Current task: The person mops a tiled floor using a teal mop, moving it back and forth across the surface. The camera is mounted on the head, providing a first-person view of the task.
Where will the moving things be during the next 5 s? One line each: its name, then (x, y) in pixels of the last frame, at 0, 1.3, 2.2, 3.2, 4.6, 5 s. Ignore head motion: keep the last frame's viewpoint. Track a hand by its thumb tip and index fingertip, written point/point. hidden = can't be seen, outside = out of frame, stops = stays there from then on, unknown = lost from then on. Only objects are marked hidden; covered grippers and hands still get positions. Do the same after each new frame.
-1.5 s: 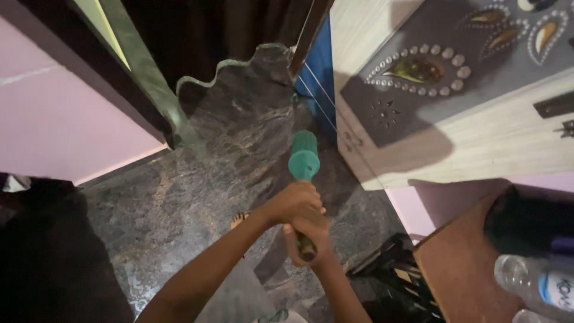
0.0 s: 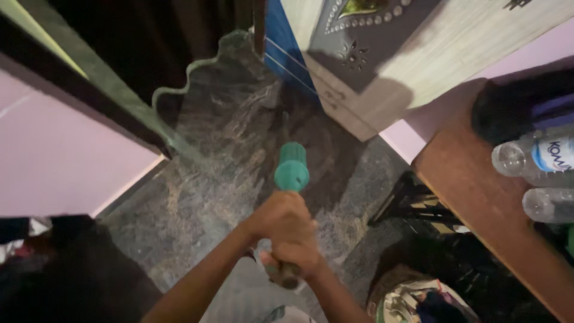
teal mop: (292, 169) outside (314, 211) outside (323, 228) outside
left hand: (312, 228)/(298, 223) outside (305, 271)/(308, 265) outside (317, 283)/(304, 266) outside
right hand: (264, 244)/(278, 251) outside (271, 290)/(285, 295) outside (278, 288)/(284, 306) outside

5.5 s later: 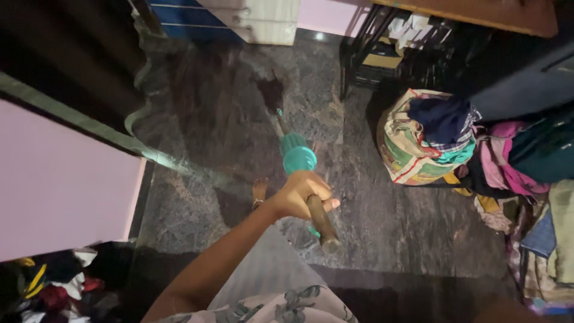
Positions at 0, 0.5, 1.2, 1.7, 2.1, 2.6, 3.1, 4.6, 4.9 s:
teal mop: (298, 155) (291, 169) (270, 115) (267, 25) (288, 48) (309, 125) (317, 124) (309, 98) (289, 138)
left hand: (337, 203)/(308, 200) (329, 219)/(307, 218) (294, 166)/(295, 164) (277, 67)/(278, 67) (301, 101)/(290, 97) (325, 189)/(309, 188) (317, 173)/(299, 172) (304, 163)/(290, 156) (273, 209)/(258, 199)
right hand: (334, 280)/(355, 241) (320, 302)/(353, 267) (250, 165)/(264, 174) (240, 70)/(248, 71) (264, 104)/(272, 105) (271, 190)/(289, 201) (267, 177)/(275, 183) (254, 150)/(268, 159) (217, 195)/(240, 210)

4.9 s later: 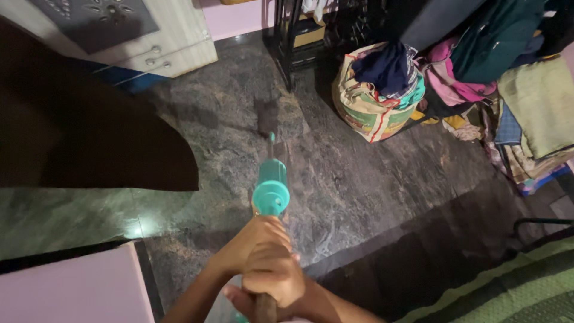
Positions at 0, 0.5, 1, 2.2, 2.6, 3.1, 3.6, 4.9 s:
teal mop: (271, 189) (264, 153) (249, 67) (271, 265) (293, 212) (312, 107) (311, 113) (290, 262)
left hand: (289, 263)/(270, 260) (280, 215)/(268, 213) (254, 120)/(240, 119) outside/(254, 320) (292, 277)/(282, 269) (302, 160)/(290, 156) (300, 162)/(283, 157) (270, 306)/(280, 296)
right hand: (234, 291)/(262, 292) (225, 229)/(255, 231) (206, 119)/(222, 124) outside (225, 293)/(253, 299) (257, 164)/(267, 167) (247, 167)/(250, 165) outside

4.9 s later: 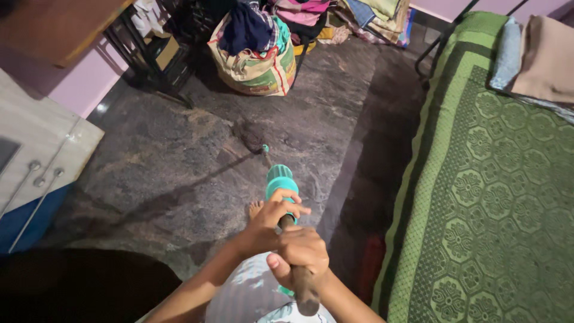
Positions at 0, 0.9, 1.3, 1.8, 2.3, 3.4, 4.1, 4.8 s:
teal mop: (281, 184) (263, 80) (280, 147) (269, 204) (280, 141) (298, 61) (349, 9) outside
left hand: (299, 232)/(297, 217) (274, 122)/(270, 117) (303, 198)/(284, 200) (274, 263)/(265, 246) (287, 188)/(271, 186) (308, 120)/(302, 116) (355, 47)/(342, 49) (335, 11)/(327, 10)
right hand: (270, 254)/(291, 265) (238, 137)/(255, 142) (249, 216)/(270, 226) (205, 293)/(233, 296) (229, 204)/(246, 209) (269, 87)/(285, 103) (324, 38)/(340, 41) outside

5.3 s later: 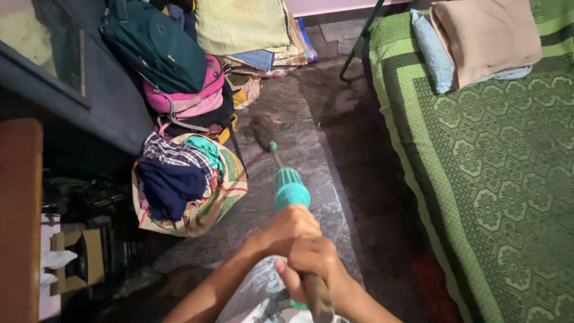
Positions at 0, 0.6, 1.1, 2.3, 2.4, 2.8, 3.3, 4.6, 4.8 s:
teal mop: (291, 190) (321, 240) (310, 183) (312, 142) (317, 162) (326, 180) (328, 127) (332, 112) (337, 123)
left hand: (314, 250)/(304, 241) (351, 297)/(333, 288) (337, 241)/(322, 228) (346, 193)/(340, 191) (330, 226)/(337, 217) (336, 242)/(330, 231) (342, 179)/(327, 175) (337, 179)/(334, 173) (344, 190)/(340, 180)
right hand: (280, 263)/(301, 275) outside (334, 258)/(350, 272) (327, 186)/(340, 208) (323, 222)/(345, 241) (316, 261)/(342, 273) (311, 184)/(331, 196) (310, 160)/(334, 175) (323, 173)/(345, 188)

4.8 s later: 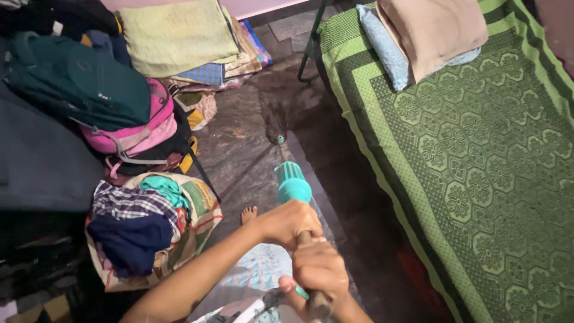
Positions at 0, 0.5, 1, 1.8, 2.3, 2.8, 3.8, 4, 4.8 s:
teal mop: (292, 184) (296, 152) (272, 58) (272, 49) (245, 102) (246, 59) outside outside (217, 44)
left hand: (314, 249)/(308, 238) (316, 210)/(308, 201) (282, 111)/(269, 109) (274, 101)/(267, 91) (245, 153)/(230, 144) (242, 98)/(231, 88) (246, 15)/(252, 7) (242, 10)/(249, 6) (229, 96)/(211, 86)
right hand: (280, 273)/(309, 286) (285, 220)/(309, 234) (231, 108)/(243, 112) (227, 108)/(230, 102) (147, 169)/(162, 170) (164, 123)/(185, 121) (213, 26)/(212, 23) (210, 18)/(205, 12) (120, 91)/(152, 103)

